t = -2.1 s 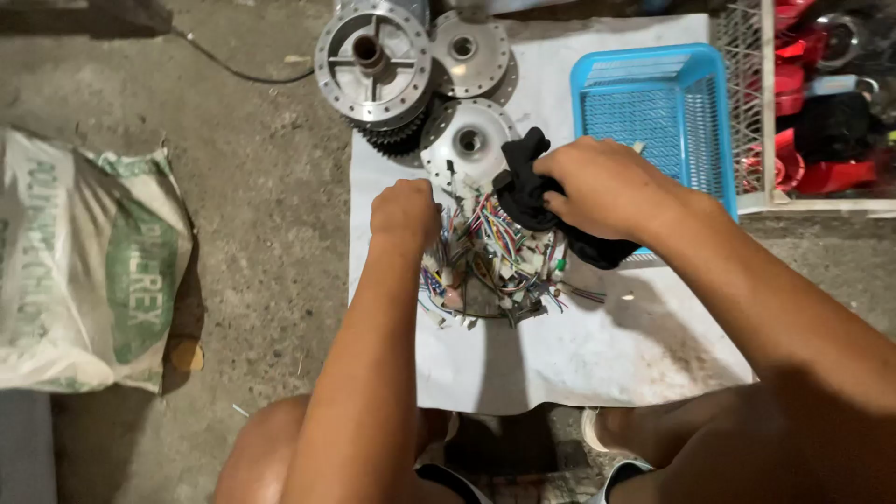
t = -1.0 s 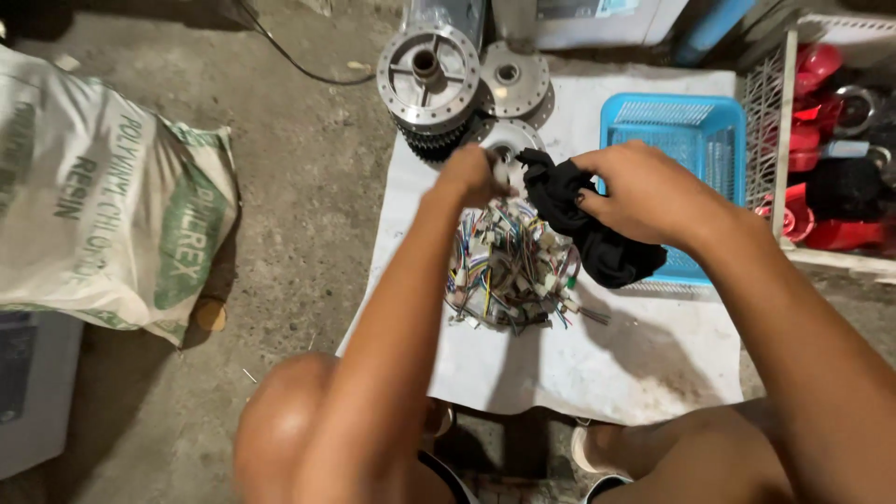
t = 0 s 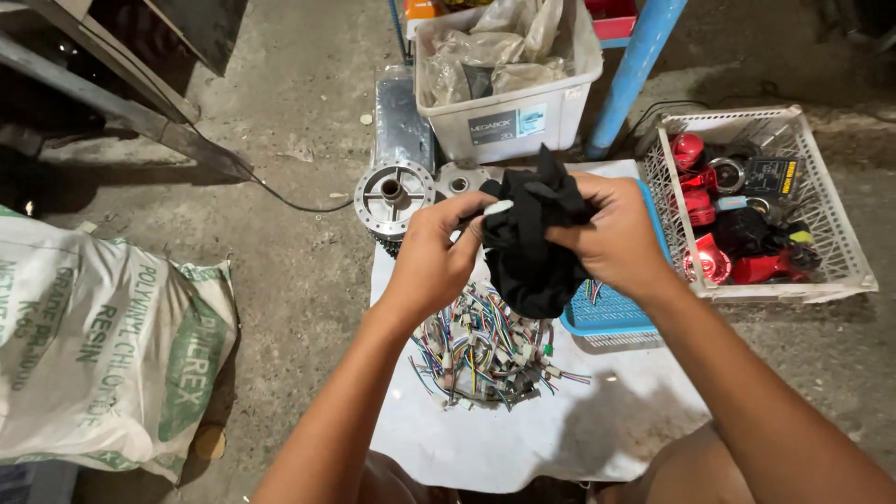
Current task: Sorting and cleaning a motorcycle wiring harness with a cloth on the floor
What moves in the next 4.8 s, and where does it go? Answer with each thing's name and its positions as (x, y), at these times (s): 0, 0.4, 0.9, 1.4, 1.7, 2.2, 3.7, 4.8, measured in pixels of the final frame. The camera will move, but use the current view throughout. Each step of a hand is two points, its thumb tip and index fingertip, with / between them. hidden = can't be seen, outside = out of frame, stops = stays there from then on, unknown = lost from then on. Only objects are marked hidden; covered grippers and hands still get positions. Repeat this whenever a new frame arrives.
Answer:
black cloth: (536, 235) (567, 195) (530, 228) (522, 236) (538, 222) (523, 248) (515, 244) (514, 252)
white connector with green, blue and red wires: (490, 213) (475, 199) (486, 191) (497, 182) (521, 176) (491, 194) (418, 206) hidden
left hand: (483, 217)/(504, 211) (477, 202)/(490, 198) (489, 219)/(507, 208) (472, 213)/(504, 212) (490, 223)/(504, 228) (489, 204)/(491, 189) (387, 173)/(387, 175) (481, 200)/(473, 202)
right hand: (539, 239)/(537, 207) (594, 180)/(587, 164) (519, 217)/(532, 210) (517, 230)/(519, 206) (537, 211)/(539, 209) (518, 227)/(513, 224) (515, 242)/(512, 234) (505, 255)/(504, 235)

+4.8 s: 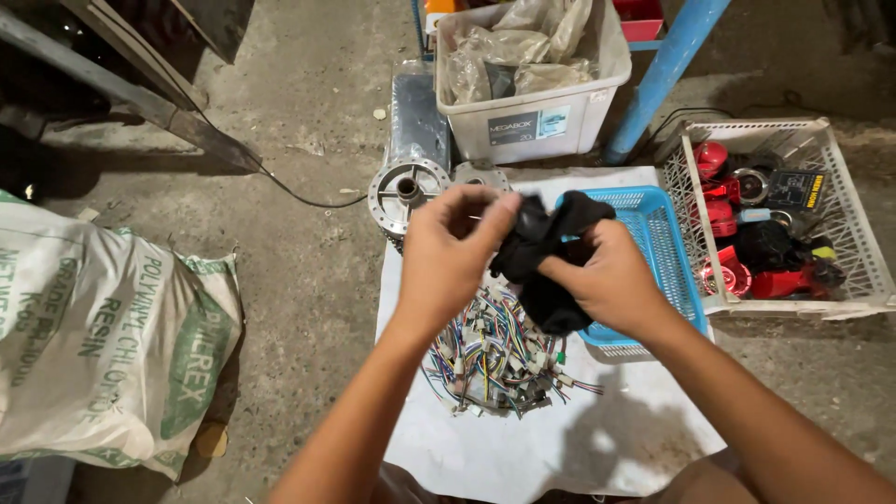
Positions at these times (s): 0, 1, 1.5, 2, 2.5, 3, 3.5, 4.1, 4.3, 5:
black cloth: (543, 259) (535, 292) (560, 240) (579, 233) (562, 268) (567, 267) (557, 267) (574, 243) stops
white connector with green, blue and red wires: hidden (461, 198) (524, 203) (524, 192) (524, 227) (523, 261) (522, 239) (520, 213) (520, 202) (526, 219)
left hand: (517, 205)/(506, 206) (437, 164)/(445, 162) (526, 227)/(532, 198) (526, 212)/(539, 209) (517, 243)/(536, 267) (530, 240)/(540, 276) (536, 255)/(549, 291) (548, 253)/(554, 267) (527, 223)/(538, 228) (515, 233)/(532, 251)
right hand: (534, 262)/(532, 241) (522, 295)/(525, 279) (557, 223)/(568, 219) (582, 198)/(590, 195) (547, 238)/(557, 233) (554, 238)/(561, 230) (545, 245)/(553, 231) (564, 220)/(569, 219) (581, 213)/(587, 212) (569, 236)/(569, 213)

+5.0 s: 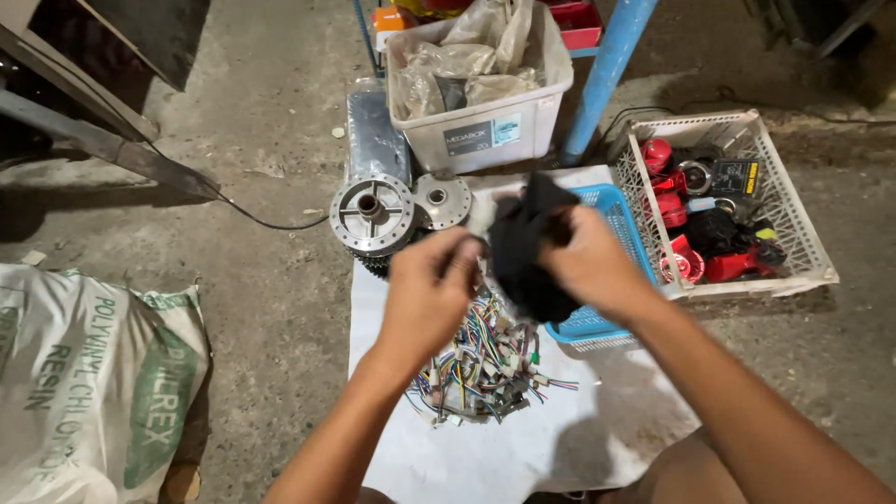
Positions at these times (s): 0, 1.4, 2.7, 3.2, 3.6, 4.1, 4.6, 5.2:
black cloth: (526, 249) (521, 268) (516, 257) (528, 261) (526, 263) (528, 261) (509, 275) (519, 270)
white connector with green, blue and red wires: (480, 231) hidden (477, 214) (485, 217) (489, 238) (495, 247) (492, 194) (497, 202)
left hand: (470, 246)/(488, 262) (491, 256)/(506, 231) (470, 234)/(471, 220) (480, 237)/(484, 227) (481, 246)/(497, 241) (495, 261)/(509, 258) (488, 238)/(489, 212) (493, 247)/(493, 233)
right hand: (525, 245)/(524, 222) (516, 230)/(512, 227) (509, 236)/(507, 218) (517, 223)/(512, 220) (508, 239)/(508, 227) (518, 236)/(517, 226) (505, 240)/(510, 218) (522, 240)/(516, 227)

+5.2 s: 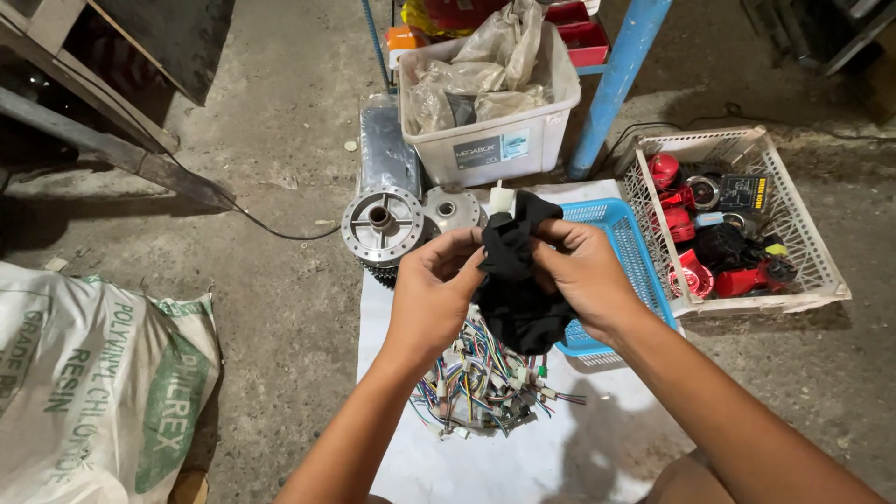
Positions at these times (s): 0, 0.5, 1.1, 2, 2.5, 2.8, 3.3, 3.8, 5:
black cloth: (521, 277) (508, 285) (492, 317) (597, 256) (640, 305) (639, 317) (626, 307) (563, 303) (506, 308)
white connector with green, blue and red wires: (500, 210) (483, 231) (352, 203) (548, 238) (602, 248) (593, 250) (577, 273) hidden (568, 262)
left hand: (495, 254)/(495, 240) (483, 238)/(488, 230) (292, 184)/(312, 178) (567, 231)/(587, 215) (586, 253)/(588, 253) (584, 255)/(580, 256) (563, 263)/(557, 260) (511, 279)/(511, 277) (459, 314)/(455, 307)
right hand: (524, 248)/(518, 235) (495, 281)/(496, 258) (482, 329)/(484, 314) (595, 227)/(595, 209) (635, 303)/(648, 292) (639, 317)/(645, 308) (630, 309)/(636, 302) (569, 309)/(574, 297) (513, 315)/(527, 306)

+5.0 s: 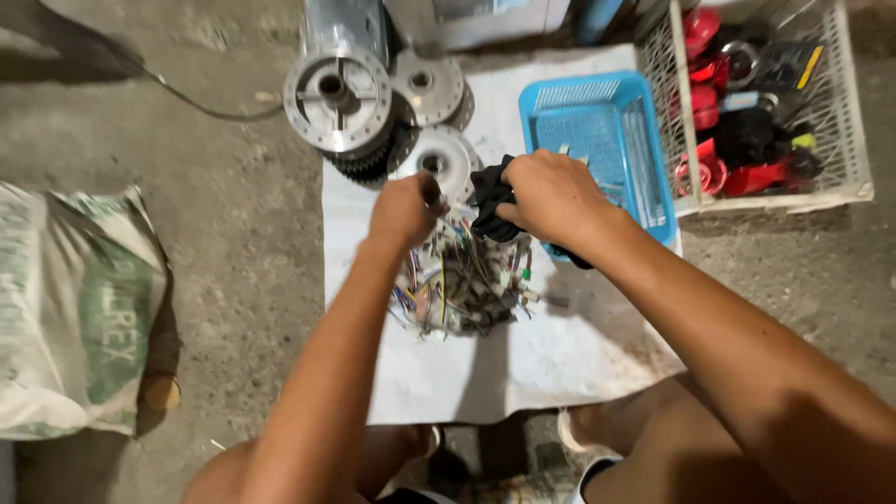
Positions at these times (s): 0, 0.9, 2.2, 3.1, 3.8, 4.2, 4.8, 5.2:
black cloth: (497, 204) (504, 188) (505, 233) (505, 241) (504, 201) (519, 189) (485, 249) (493, 203)
white connector with red, green and black wires: (431, 207) (459, 89) (330, 81) (340, 80) (370, 97) (359, 112) (424, 199) (465, 145)
left hand: (440, 209)/(435, 200) (479, 103)/(468, 72) (240, 30)/(251, 22) (216, 26)/(247, 18) (249, 36)/(293, 41) (255, 35)/(309, 46) (453, 118)/(462, 111) (421, 100)/(432, 109)
right hand: (504, 213)/(522, 201) (491, 151)/(475, 55) (495, 204)/(475, 192) (492, 223)/(466, 195) (497, 150)/(478, 144) (518, 117)/(493, 109) (473, 200)/(448, 178) (503, 125)/(497, 140)

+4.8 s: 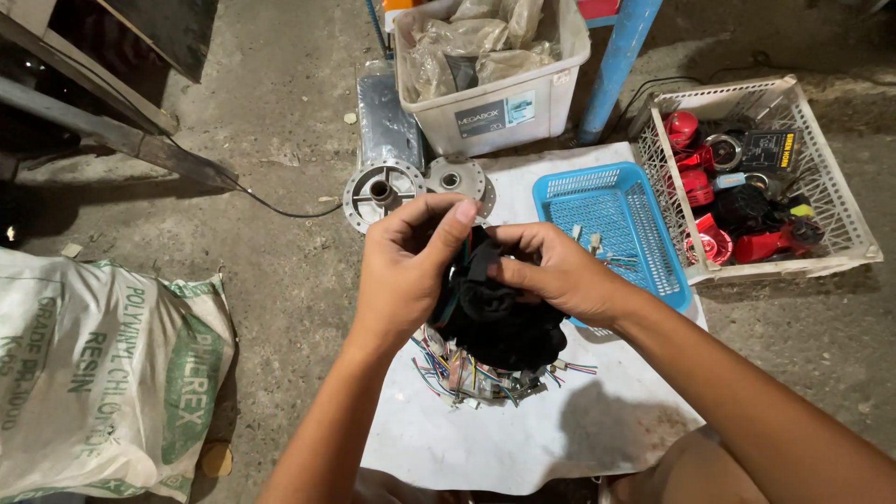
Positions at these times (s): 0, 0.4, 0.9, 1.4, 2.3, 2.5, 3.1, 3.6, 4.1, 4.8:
black cloth: (501, 308) (506, 273) (519, 271) (508, 264) (512, 292) (512, 298) (507, 306) stops
white connector with red, green and black wires: (454, 266) (482, 231) (498, 184) (475, 216) (469, 237) stops
left hand: (472, 213)/(478, 209) (451, 203)/(458, 208) (459, 206)/(451, 181) (469, 220)/(471, 207) (460, 224)/(459, 221) (456, 217)/(453, 215) (459, 206)/(456, 196) (455, 212)/(457, 201) (464, 213)/(450, 219) (458, 214)/(442, 228)
right hand: (490, 270)/(471, 256) (510, 217)/(506, 228) (527, 205)/(517, 221) (496, 242)/(479, 211) (495, 275)/(488, 264) (492, 277)/(482, 264) (490, 264)/(473, 249) (492, 271)/(473, 249) (489, 276)/(469, 250) (486, 279)/(465, 265)

